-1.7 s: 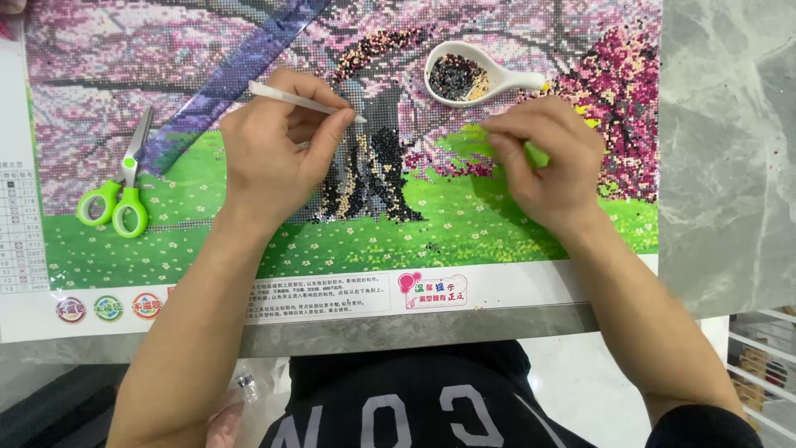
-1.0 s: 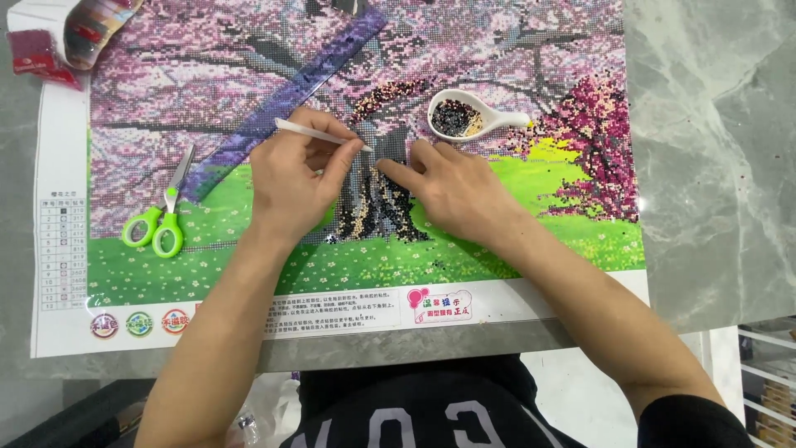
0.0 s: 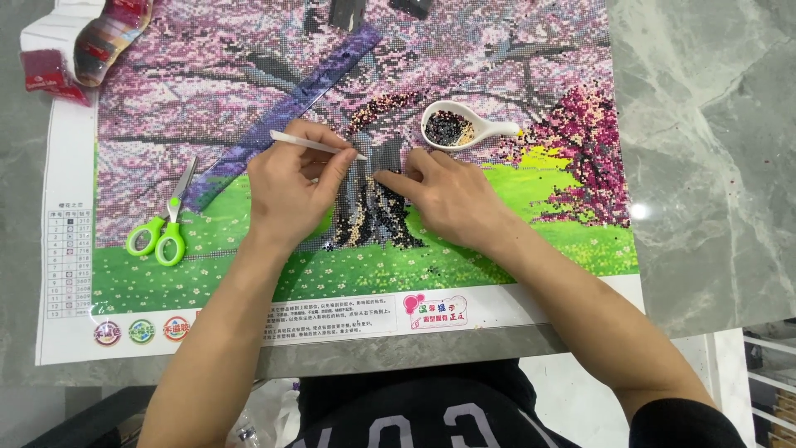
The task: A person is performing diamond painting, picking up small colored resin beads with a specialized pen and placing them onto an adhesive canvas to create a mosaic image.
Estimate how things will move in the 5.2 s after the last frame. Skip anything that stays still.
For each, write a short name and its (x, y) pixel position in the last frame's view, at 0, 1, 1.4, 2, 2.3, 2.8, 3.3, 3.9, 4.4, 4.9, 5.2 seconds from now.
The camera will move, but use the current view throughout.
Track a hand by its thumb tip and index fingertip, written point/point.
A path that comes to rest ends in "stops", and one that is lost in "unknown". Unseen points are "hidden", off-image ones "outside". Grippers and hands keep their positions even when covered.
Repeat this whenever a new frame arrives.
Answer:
translucent white diamond painting pen: (318, 146) (324, 174) (332, 184) (332, 183) (332, 182) (332, 183) (330, 183) (330, 183) (330, 183) (333, 185) (337, 189)
left hand: (348, 149)/(339, 147) (362, 184)/(345, 175) (372, 194)/(354, 186) (369, 194)/(353, 185) (369, 191)/(353, 185) (372, 194)/(354, 186) (371, 193)/(353, 186) (371, 192)/(353, 185) (371, 192)/(353, 185) (372, 195)/(354, 187) (378, 198)/(360, 190)
right hand: (419, 175)/(378, 177) (418, 210)/(413, 143) (423, 208)/(418, 154) (423, 205)/(417, 161) (424, 202)/(417, 161) (422, 201)/(417, 167) (422, 197)/(417, 166) (424, 194)/(421, 160) stops

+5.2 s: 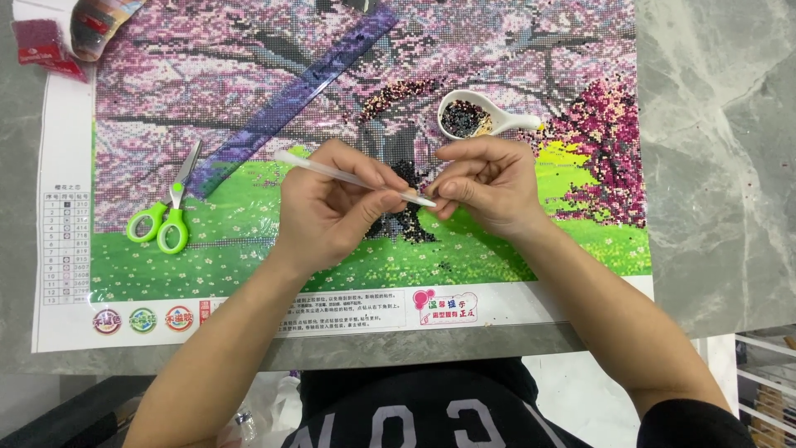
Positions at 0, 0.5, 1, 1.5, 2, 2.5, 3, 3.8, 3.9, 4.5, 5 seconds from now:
translucent white diamond painting pen: (356, 180) (359, 183) (422, 248) (429, 254) (387, 208) (368, 194) (423, 258) (418, 244) (408, 231) (359, 184) (357, 182)
left hand: (399, 192)/(380, 183) (404, 198)/(383, 188) (441, 258)/(442, 258) (448, 262)/(447, 262) (421, 236)/(405, 217) (387, 215)/(374, 193) (442, 261)/(446, 262) (445, 257)/(446, 255) (445, 257)/(439, 247) (388, 206)/(373, 186) (387, 204)/(372, 186)
right hand: (441, 186)/(438, 151) (444, 181)/(441, 148) (455, 171)/(451, 134) (452, 171)/(454, 129) (451, 169)/(463, 133) (447, 204)/(452, 163) (458, 187)/(467, 156) (459, 184)/(466, 155) (460, 183)/(465, 155) (455, 229)/(454, 190) (435, 246)/(445, 216)

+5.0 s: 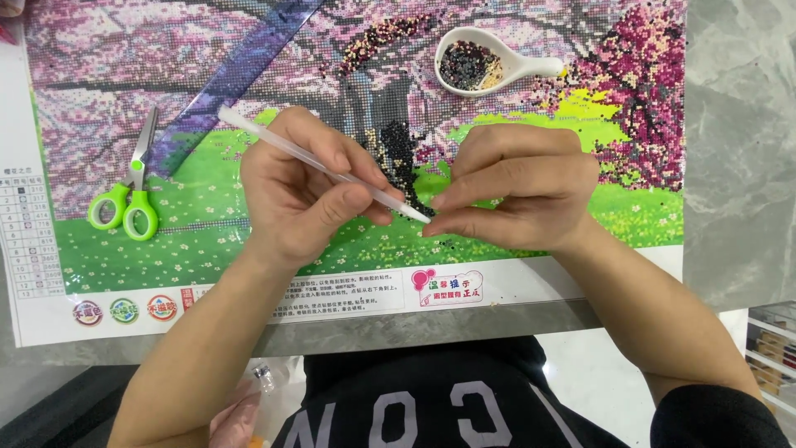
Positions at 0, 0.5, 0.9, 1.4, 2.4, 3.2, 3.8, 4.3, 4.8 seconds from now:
translucent white diamond painting pen: (325, 165) (349, 174) (342, 173) (287, 149) (297, 143) (303, 159) (310, 158) (305, 163) (315, 155)
left hand: (365, 192)/(345, 169) (379, 205)/(365, 159) (372, 206)/(362, 157) (313, 169)/(297, 127) (331, 171)/(314, 133) (345, 192)/(330, 154) (347, 189)/(329, 154) (345, 196)/(329, 162) (355, 178)/(343, 156)
right hand: (428, 238)/(439, 202) (427, 256)/(430, 223) (432, 245)/(437, 213) (398, 220)/(376, 234) (415, 213)/(420, 223) (394, 236)/(408, 231) (430, 212)/(439, 222) (476, 175)/(476, 178) (476, 143)/(475, 149)

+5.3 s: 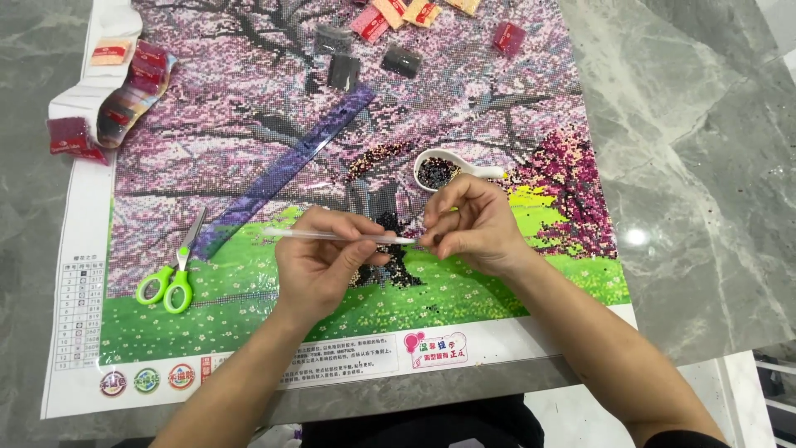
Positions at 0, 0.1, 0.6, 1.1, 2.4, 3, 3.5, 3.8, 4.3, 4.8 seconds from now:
translucent white diamond painting pen: (340, 236) (339, 240) (352, 250) (355, 253) (352, 259) (352, 260) (363, 247) (367, 246) (369, 247) (363, 241)
left hand: (371, 242)/(358, 239) (372, 242)/(362, 243) (381, 250)/(380, 260) (384, 254)/(383, 264) (391, 259)/(387, 269) (393, 251)/(392, 260) (379, 241)/(385, 239) (383, 242)/(389, 236) (386, 245)/(392, 236) (379, 241)/(384, 232)
right hand: (434, 252)/(442, 213) (431, 251)/(439, 214) (424, 244)/(432, 222) (424, 250)/(433, 230) (413, 267)/(420, 249) (411, 247)/(414, 238) (430, 212)/(425, 235) (431, 206)/(430, 234) (435, 202)/(436, 236) (456, 192)/(423, 212)

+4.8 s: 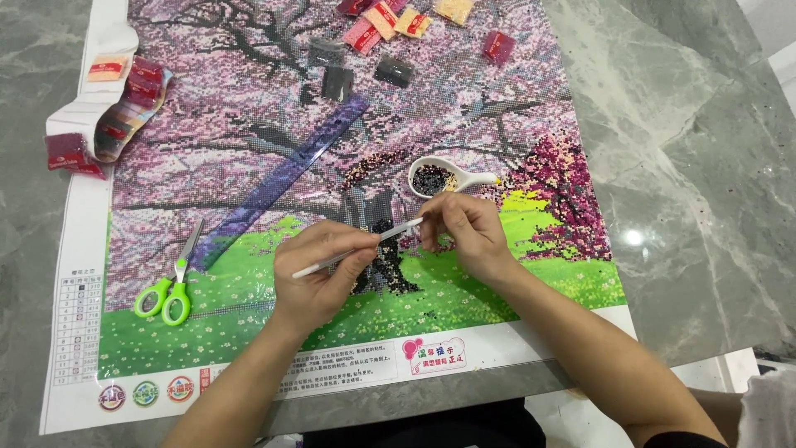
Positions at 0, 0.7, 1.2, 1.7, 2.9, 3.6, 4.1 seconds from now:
right hand: (448, 197)/(416, 218) (439, 201)/(419, 217) (431, 208)/(414, 220) (419, 223)/(409, 217) (423, 221)/(417, 218) (434, 214)/(425, 226) (434, 216)/(430, 238)

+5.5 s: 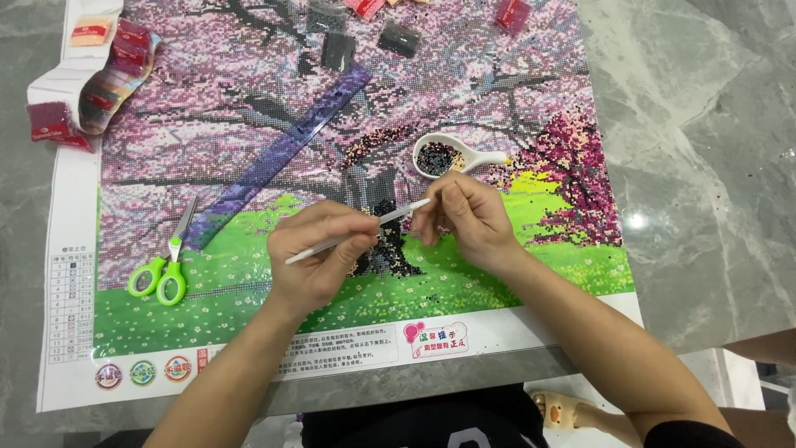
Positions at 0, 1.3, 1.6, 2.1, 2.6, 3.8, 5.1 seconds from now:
translucent white diamond painting pen: (357, 231) (359, 229) (363, 231) (360, 229) (347, 226) (340, 227) (256, 175)
left hand: (370, 234)/(378, 222) (371, 230)/(376, 221) (374, 232)/(379, 223) (374, 234)/(378, 221) (365, 228)/(371, 219) (351, 225)/(366, 218) (261, 168)/(271, 145)
right hand: (448, 184)/(422, 208) (440, 190)/(411, 183) (437, 193)/(408, 189) (435, 196)/(402, 197) (421, 210)/(396, 206) (426, 216)/(435, 263) (551, 104)/(531, 99)

